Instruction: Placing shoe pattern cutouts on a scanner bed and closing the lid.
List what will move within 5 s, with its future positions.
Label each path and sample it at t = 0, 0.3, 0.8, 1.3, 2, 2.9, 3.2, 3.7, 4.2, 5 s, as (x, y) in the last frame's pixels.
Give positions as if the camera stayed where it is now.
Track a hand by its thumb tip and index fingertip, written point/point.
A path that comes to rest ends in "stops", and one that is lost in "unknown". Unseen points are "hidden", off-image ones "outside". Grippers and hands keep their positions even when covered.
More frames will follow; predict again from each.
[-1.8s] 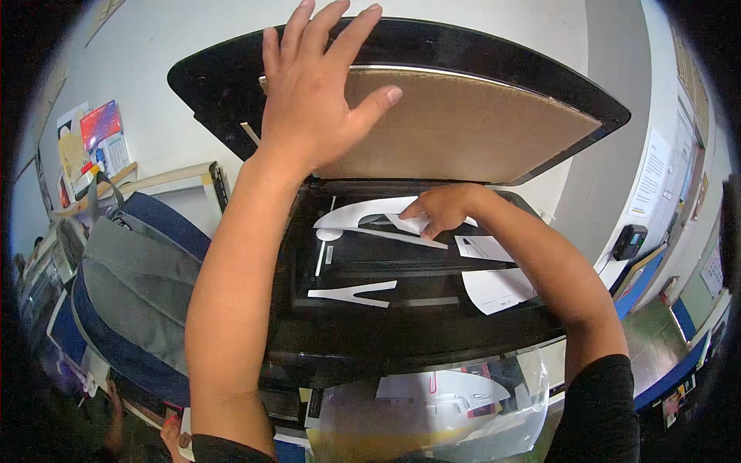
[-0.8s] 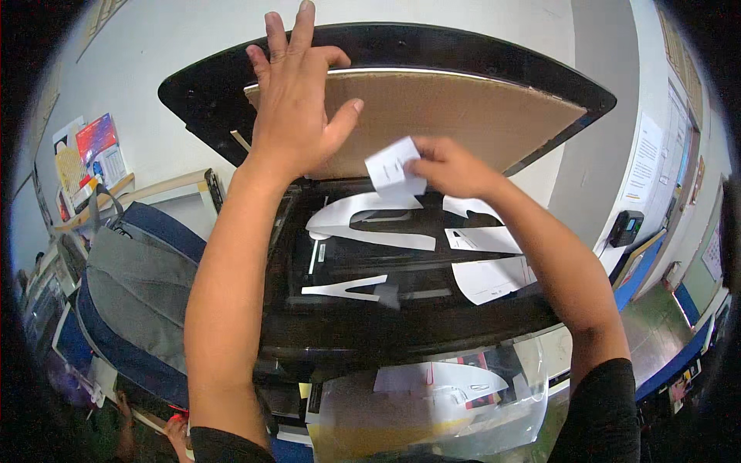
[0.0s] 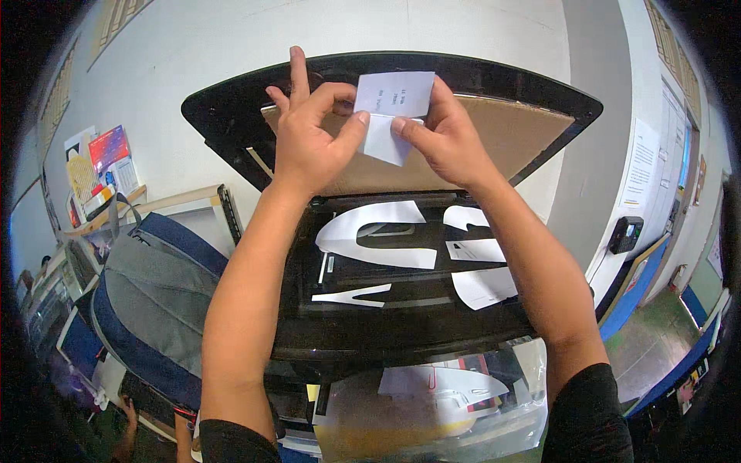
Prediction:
black scanner lid with cardboard lining: (399, 125) (396, 122) (399, 114) (399, 115) (400, 111) (417, 114) (409, 115) (402, 111) (409, 104) (399, 116)
small creased paper cutout: (391, 115) (390, 135) (396, 135) (393, 139) (394, 137) (395, 163) (396, 160) (400, 149) (397, 140) (394, 135)
left hand: (363, 117)/(361, 103) (358, 120)/(373, 111) (352, 125)/(375, 121) (352, 124)/(374, 120) (351, 121)/(375, 119) (356, 153)/(373, 144) (355, 149)/(371, 144) (378, 150)/(376, 128) (369, 133)/(368, 124) (367, 128)/(368, 119)
right hand: (397, 116)/(395, 90) (399, 123)/(393, 110) (403, 127)/(389, 119) (400, 129)/(386, 122) (402, 129)/(386, 119) (402, 156)/(390, 147) (403, 154)/(393, 144) (408, 141)/(404, 132) (411, 137)/(414, 129) (418, 135)/(418, 129)

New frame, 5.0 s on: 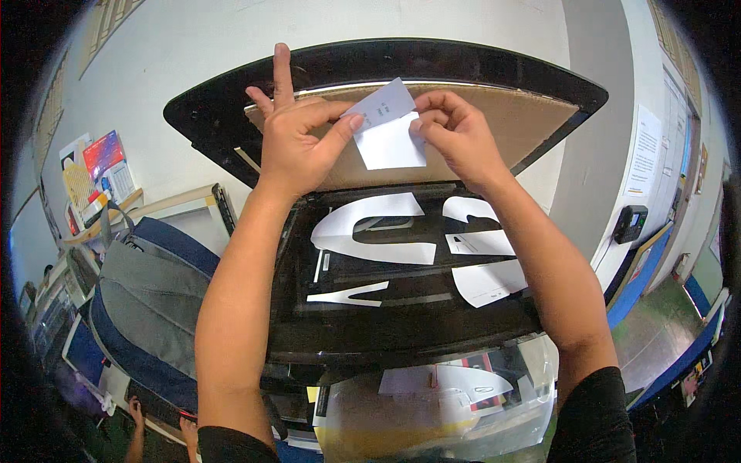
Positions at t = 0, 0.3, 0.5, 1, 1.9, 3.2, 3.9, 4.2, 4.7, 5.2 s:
black scanner lid with cardboard lining: (391, 104) (393, 103) (389, 107) (383, 115) (379, 114) (379, 116) (379, 116) (376, 115) (381, 118) (383, 118)
small creased paper cutout: (387, 125) (389, 127) (392, 150) (388, 214) (391, 233) (386, 228) stops
left hand: (357, 118)/(359, 109) (364, 121)/(359, 108) (371, 129)/(360, 98) (362, 124)/(359, 93) (364, 122)/(360, 93) (362, 119)/(352, 91) (361, 118)/(363, 91) (362, 118)/(355, 91) (362, 117)/(347, 89) (361, 118)/(350, 88)
right hand: (413, 124)/(412, 117) (411, 134)/(412, 125) (416, 144)/(416, 134) (405, 206)/(400, 201) (401, 239)/(410, 226) (409, 230)/(393, 228) (405, 269)/(387, 252) (416, 266)/(402, 252) (380, 231)/(385, 224) (397, 232)/(391, 226)

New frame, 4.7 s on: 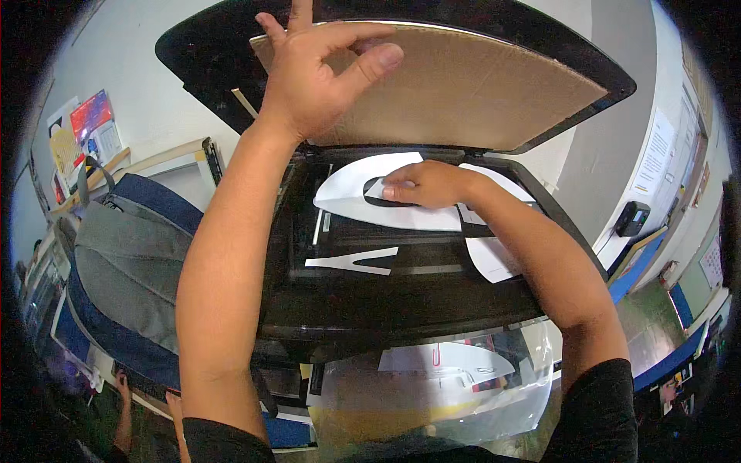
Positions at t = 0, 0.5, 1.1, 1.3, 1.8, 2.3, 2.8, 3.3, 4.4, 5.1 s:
black scanner lid with cardboard lining: (408, 65) (410, 65) (408, 65) (411, 64) (412, 64) (414, 63) (424, 62) (438, 63) (444, 65) (445, 64)
wide marked paper cutout: (493, 258) (493, 258) (493, 258) (493, 258) (493, 258) (493, 258) (493, 258) (493, 258) (503, 257) (508, 255)
narrow marked paper cutout: (474, 215) (474, 215) (474, 215) (474, 215) (474, 215) (474, 215) (474, 215) (474, 215) (474, 215) (503, 216)
left hand: (388, 61)/(370, 31) (386, 61)/(374, 31) (385, 61)/(381, 30) (385, 62)/(379, 29) (397, 68)/(375, 31) (383, 67)/(364, 33) (378, 65)/(376, 32) (374, 66)/(374, 33) (369, 62)/(367, 32) (366, 62)/(365, 33)
right hand: (386, 193)/(389, 186) (402, 196)/(395, 189) (405, 193)/(398, 181) (395, 203)/(396, 156) (394, 227)/(400, 166) (393, 215)/(402, 158) (456, 137)/(457, 135) (480, 184)/(478, 182) (508, 248)/(488, 231) (505, 224)/(494, 214)

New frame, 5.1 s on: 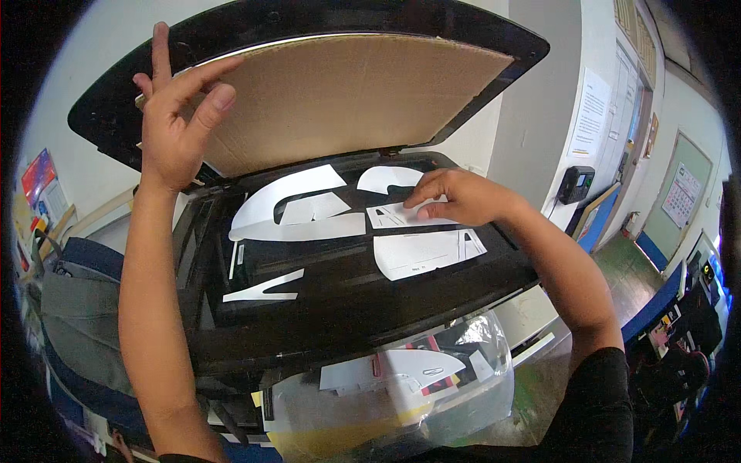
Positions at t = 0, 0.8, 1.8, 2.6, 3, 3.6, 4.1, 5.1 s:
black scanner lid with cardboard lining: (315, 74) (321, 70) (315, 71) (304, 72) (296, 71) (287, 73) (279, 83) (290, 85)
left hand: (231, 95)/(233, 64) (229, 94)/(228, 64) (231, 97)/(232, 61) (233, 97)/(233, 62) (237, 99)/(236, 64) (244, 98)/(242, 64) (253, 111)/(244, 79) (263, 226)/(259, 196)
right hand: (421, 221)/(409, 213) (425, 174)/(404, 168) (405, 188)/(382, 191) (376, 158)/(362, 158) (377, 146)/(364, 144) (415, 10)/outside (419, 21)/(423, 11) (417, 24)/(438, 21)

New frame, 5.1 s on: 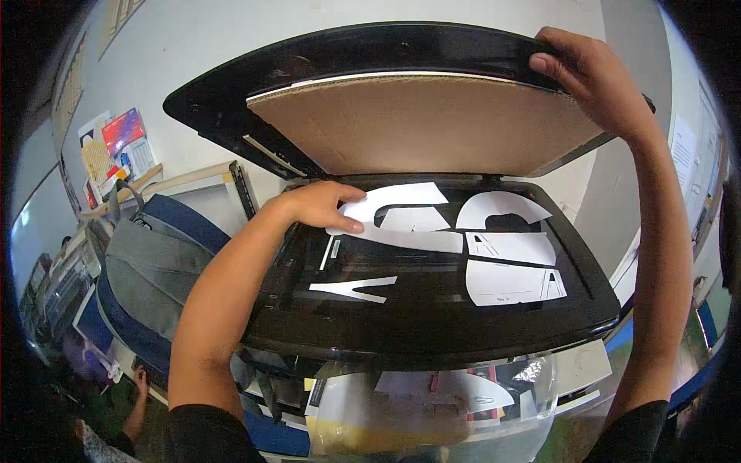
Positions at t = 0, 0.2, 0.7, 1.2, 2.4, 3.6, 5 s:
black scanner lid with cardboard lining: (411, 100) (409, 98) (397, 100) (396, 100) (395, 98) (396, 99) (401, 98)
small round white cutout: (336, 230) (336, 230) (329, 235) (339, 228) (323, 239) (321, 245) (322, 219)
left hand: (361, 227)/(360, 196) (350, 202)/(351, 187) (329, 241)/(336, 196) (338, 229)/(337, 197) (316, 250)/(322, 227) (311, 258)/(313, 234) (308, 228)/(305, 220)

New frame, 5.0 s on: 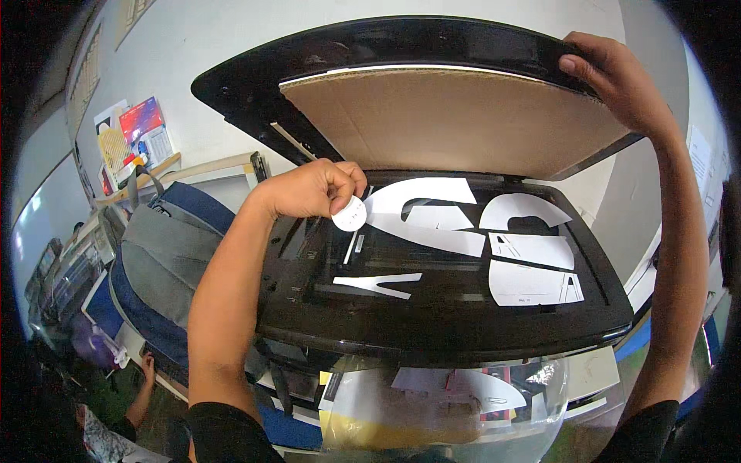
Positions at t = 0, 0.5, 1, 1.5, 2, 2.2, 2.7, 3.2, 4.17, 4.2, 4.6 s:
small round white cutout: (348, 213) (370, 200) (382, 224) (369, 252) stops
left hand: (332, 222)/(330, 213) (361, 216)/(376, 186) (373, 218)/(378, 213) (365, 246)/(360, 242) (387, 214)/(398, 199) (397, 228)/(403, 201) (389, 239)/(393, 203) (389, 238)/(389, 199) (384, 226)/(384, 191) (383, 225)/(383, 190) (374, 211)/(376, 183)

